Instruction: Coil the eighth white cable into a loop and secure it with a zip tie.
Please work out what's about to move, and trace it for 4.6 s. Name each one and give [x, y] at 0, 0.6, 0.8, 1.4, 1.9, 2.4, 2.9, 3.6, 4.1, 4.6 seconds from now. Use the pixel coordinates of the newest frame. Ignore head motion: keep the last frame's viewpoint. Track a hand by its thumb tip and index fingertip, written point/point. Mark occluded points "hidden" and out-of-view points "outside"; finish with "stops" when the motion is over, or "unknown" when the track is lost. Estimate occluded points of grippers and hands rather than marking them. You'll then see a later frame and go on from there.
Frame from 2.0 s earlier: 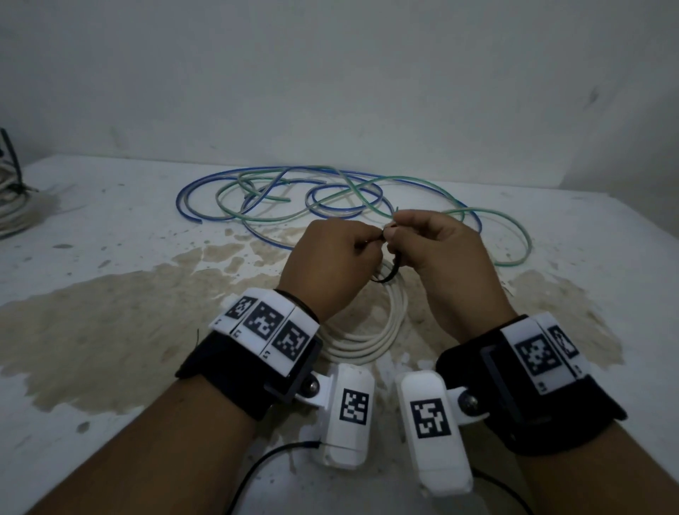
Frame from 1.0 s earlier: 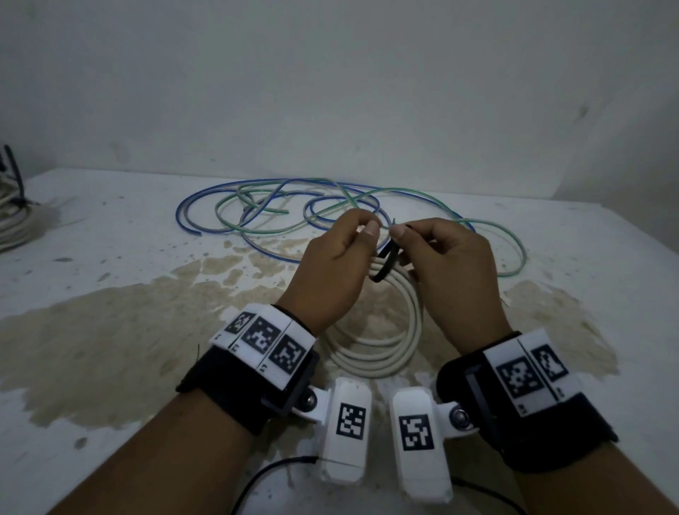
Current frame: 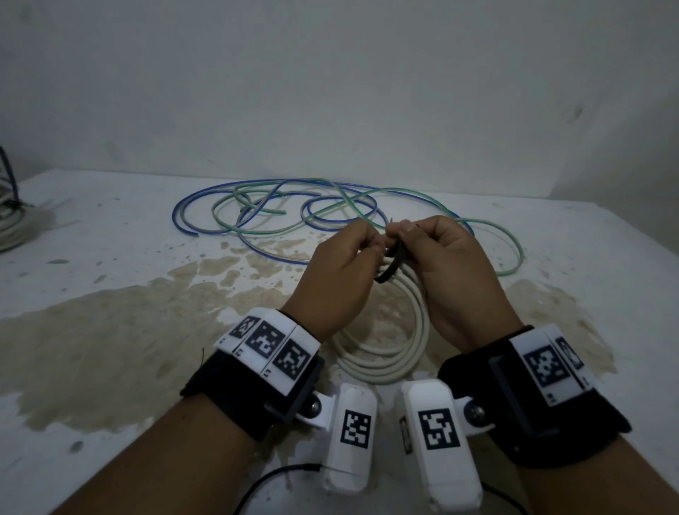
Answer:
white coiled cable: [381, 322] [380, 324] [382, 324] [384, 302] [380, 297] [387, 296] [395, 299] [397, 310] [401, 325] [359, 259]
black zip tie: [392, 261] [388, 268] [393, 256] [389, 226] [362, 213] [378, 228] [394, 236] [397, 222] [427, 217] [313, 174]
left hand: [378, 244]/[378, 259] [397, 236]/[403, 240] [388, 247]/[397, 247] [374, 241]/[379, 238] [359, 230]/[364, 230] [369, 239]/[379, 229] [384, 241]/[395, 227] [392, 239]/[399, 241] [411, 259]/[409, 263] [317, 201]/[323, 200]
right hand: [395, 221]/[390, 235] [399, 224]/[394, 231] [403, 214]/[399, 223] [430, 196]/[405, 226] [398, 237]/[385, 233] [396, 243]/[385, 233] [398, 245]/[384, 245] [401, 233]/[390, 217] [425, 235]/[418, 238] [393, 257]/[381, 269]

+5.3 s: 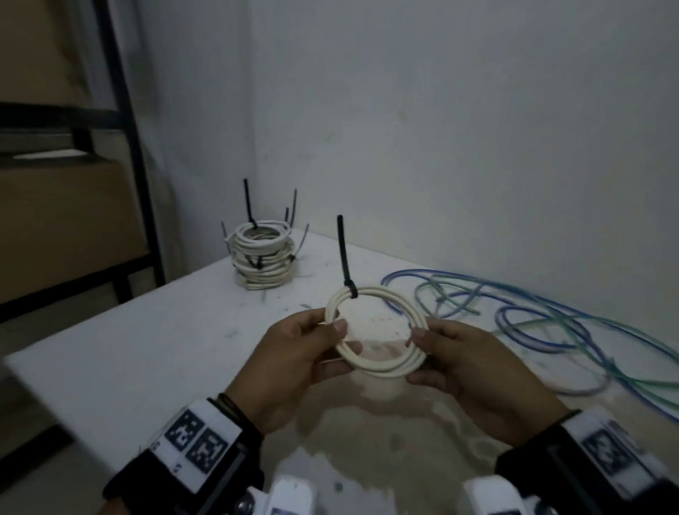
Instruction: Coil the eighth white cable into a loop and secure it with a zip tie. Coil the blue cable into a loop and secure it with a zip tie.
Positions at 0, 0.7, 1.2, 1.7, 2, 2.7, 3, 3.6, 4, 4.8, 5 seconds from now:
white coiled cable: [377, 331] [204, 305] [209, 308] [207, 302] [214, 295] stops
black zip tie: [344, 257] [163, 266] [177, 269] [170, 266] hidden hidden hidden [195, 284] stops
blue cable: [525, 324] [525, 324] [525, 324] [525, 324] [525, 324] [525, 324] [501, 333] [557, 219] [527, 206] [552, 190] [546, 203]
left hand: [344, 323]/[354, 324] [183, 298]/[191, 300] [174, 313]/[173, 309] [177, 300]/[174, 301] [226, 249]/[229, 255] [478, 316]/[462, 297] [470, 325]/[460, 327] [517, 194]/[523, 205] [506, 209]/[517, 218] [388, 212]/[380, 222] [371, 214]/[363, 225]
right hand: [409, 329]/[403, 340] [343, 332]/[336, 336] [350, 340]/[340, 340] [350, 336]/[342, 338] [383, 316]/[375, 324] [632, 412]/[627, 417] [627, 414]/[618, 420] [595, 299]/[627, 247] [564, 221]/[561, 219] outside outside

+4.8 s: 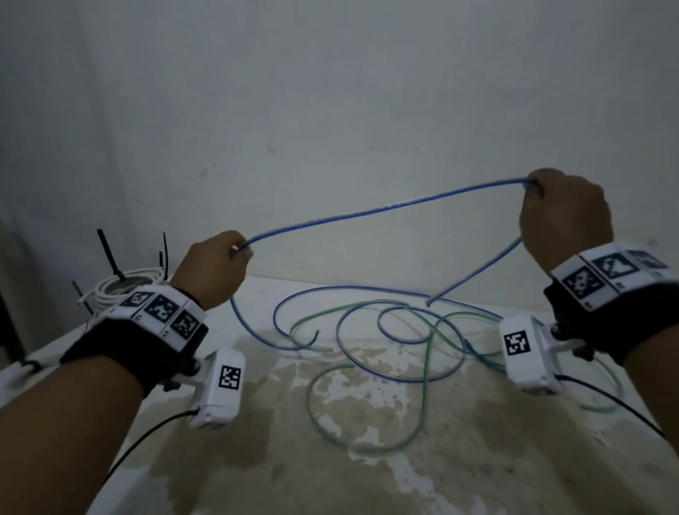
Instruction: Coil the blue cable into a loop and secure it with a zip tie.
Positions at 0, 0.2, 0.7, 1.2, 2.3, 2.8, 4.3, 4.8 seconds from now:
blue cable: [387, 207] [385, 218] [386, 166] [361, 317] [377, 337] [382, 347] [271, 212] [260, 259]
left hand: [248, 246]/[244, 256] [233, 250]/[230, 261] [257, 194]/[273, 198] [345, 207]/[363, 208] [389, 307]/[410, 334] [368, 296]/[387, 330] [196, 158]/[193, 161] [207, 223]/[204, 226]
right hand: [533, 179]/[534, 182] [553, 172]/[556, 180] [517, 237]/[508, 224] [492, 349]/[501, 333] [400, 316]/[384, 309] [398, 298]/[375, 280] [378, 332]/[358, 326] [383, 392]/[343, 387]

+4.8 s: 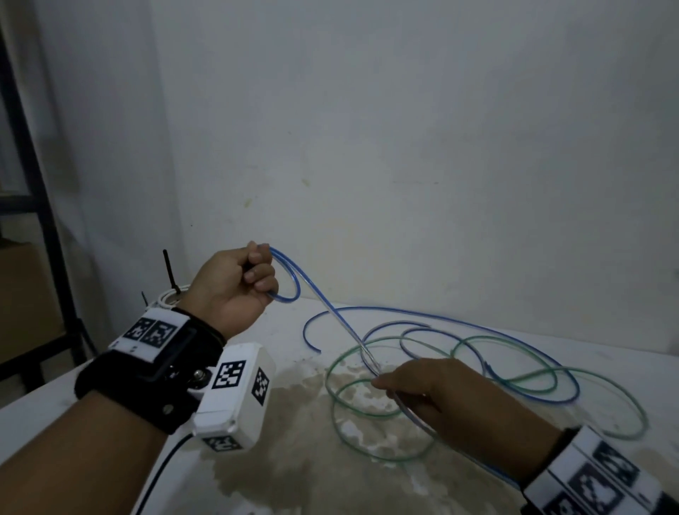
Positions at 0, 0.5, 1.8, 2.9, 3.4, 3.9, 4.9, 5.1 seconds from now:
blue cable: [297, 278] [305, 292] [331, 288] [330, 304] [336, 332] [367, 345] [388, 332] [394, 346]
left hand: [259, 247]/[258, 249] [270, 247]/[274, 247] [304, 238]/[309, 241] [313, 215]/[324, 227] [335, 242]/[340, 253] [380, 311]/[390, 327] [367, 285]/[369, 298] [378, 283]/[379, 304]
right hand: [400, 395]/[366, 388] [366, 455]/[346, 437] [455, 324]/[444, 316] [418, 420]/[400, 421] [377, 374]/[376, 387] [374, 300]/[362, 302] [404, 281]/[389, 294] [385, 298]/[372, 321]

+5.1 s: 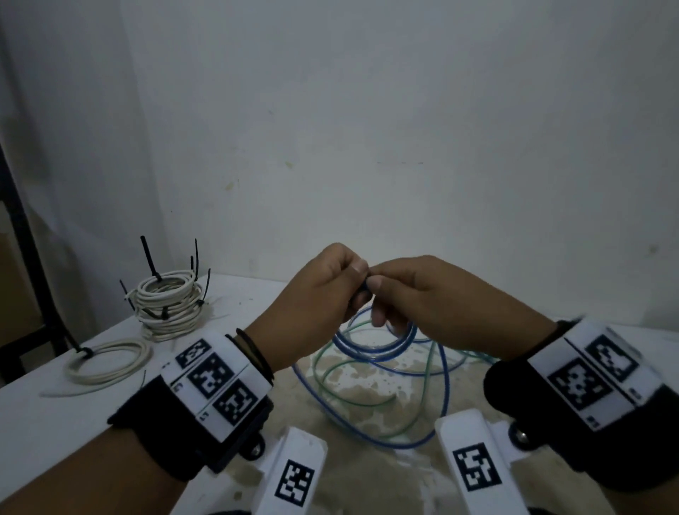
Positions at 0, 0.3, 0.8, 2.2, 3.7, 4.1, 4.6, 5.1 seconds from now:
blue cable: [376, 324] [411, 255] [420, 277] [405, 336] [442, 379] [482, 403] [553, 473] outside
left hand: [359, 261]/[360, 282] [361, 276]/[362, 322] [335, 284]/[338, 278] [400, 292]/[410, 301] [415, 309]/[434, 347] [448, 341]/[473, 374] [543, 388]/[569, 410] [669, 469]/outside
right hand: [367, 276]/[354, 300] [429, 211]/[410, 233] [466, 255]/[436, 272] [441, 277]/[440, 265] [474, 329]/[444, 339] [512, 355]/[489, 346] [576, 403]/[563, 426] outside

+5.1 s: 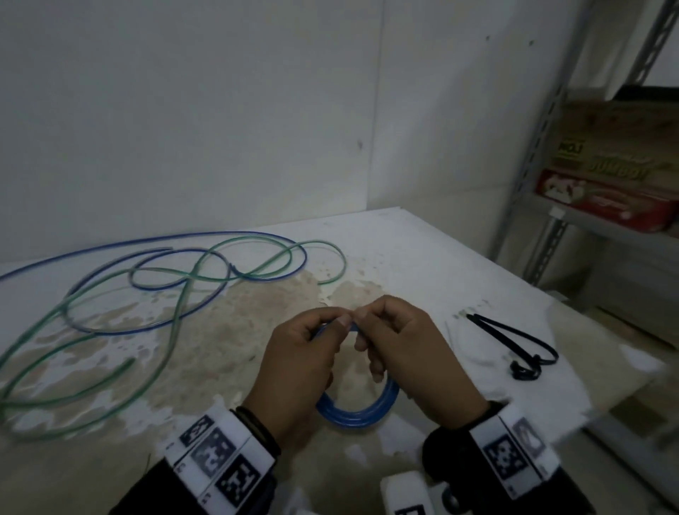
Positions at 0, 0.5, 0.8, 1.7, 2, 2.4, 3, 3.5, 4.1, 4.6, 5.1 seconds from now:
blue cable: [356, 377] [326, 353] [304, 347] [250, 315] [233, 323] [230, 337] [239, 344] [240, 344] [242, 341] [251, 336] [247, 332]
white zip tie: [450, 340] [453, 352] [413, 305] [208, 286] [184, 284] [188, 277] [237, 298] [244, 299] stops
left hand: [341, 313]/[358, 318] [301, 310]/[315, 309] [272, 305]/[290, 301] [213, 295]/[220, 289] [202, 294]/[225, 299] [212, 285]/[202, 253] [225, 292]/[235, 286] [227, 296]/[238, 282] [233, 294]/[249, 299] [246, 293]/[255, 307] [242, 296]/[252, 311]
right hand: [357, 309]/[354, 333] [455, 383]/[482, 381] [436, 325]/[445, 339] [233, 306]/[220, 319] [222, 303]/[208, 322] [217, 297]/[215, 314] [244, 271]/[243, 268] [248, 272]/[241, 266] [247, 280]/[245, 285] [247, 276]/[252, 285] [251, 284]/[255, 293]

